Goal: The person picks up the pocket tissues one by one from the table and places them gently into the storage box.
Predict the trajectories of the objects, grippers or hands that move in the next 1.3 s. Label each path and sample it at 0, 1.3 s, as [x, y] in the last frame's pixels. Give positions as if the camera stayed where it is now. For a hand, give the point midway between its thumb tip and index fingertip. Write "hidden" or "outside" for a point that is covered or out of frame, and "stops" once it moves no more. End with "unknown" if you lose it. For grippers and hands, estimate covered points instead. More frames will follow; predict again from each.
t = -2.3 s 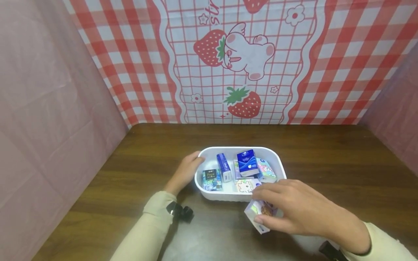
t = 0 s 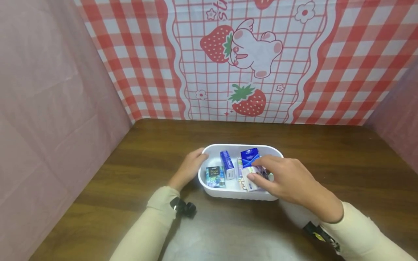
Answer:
light purple pocket tissue pack with cartoon lion: [256, 178] [246, 180]

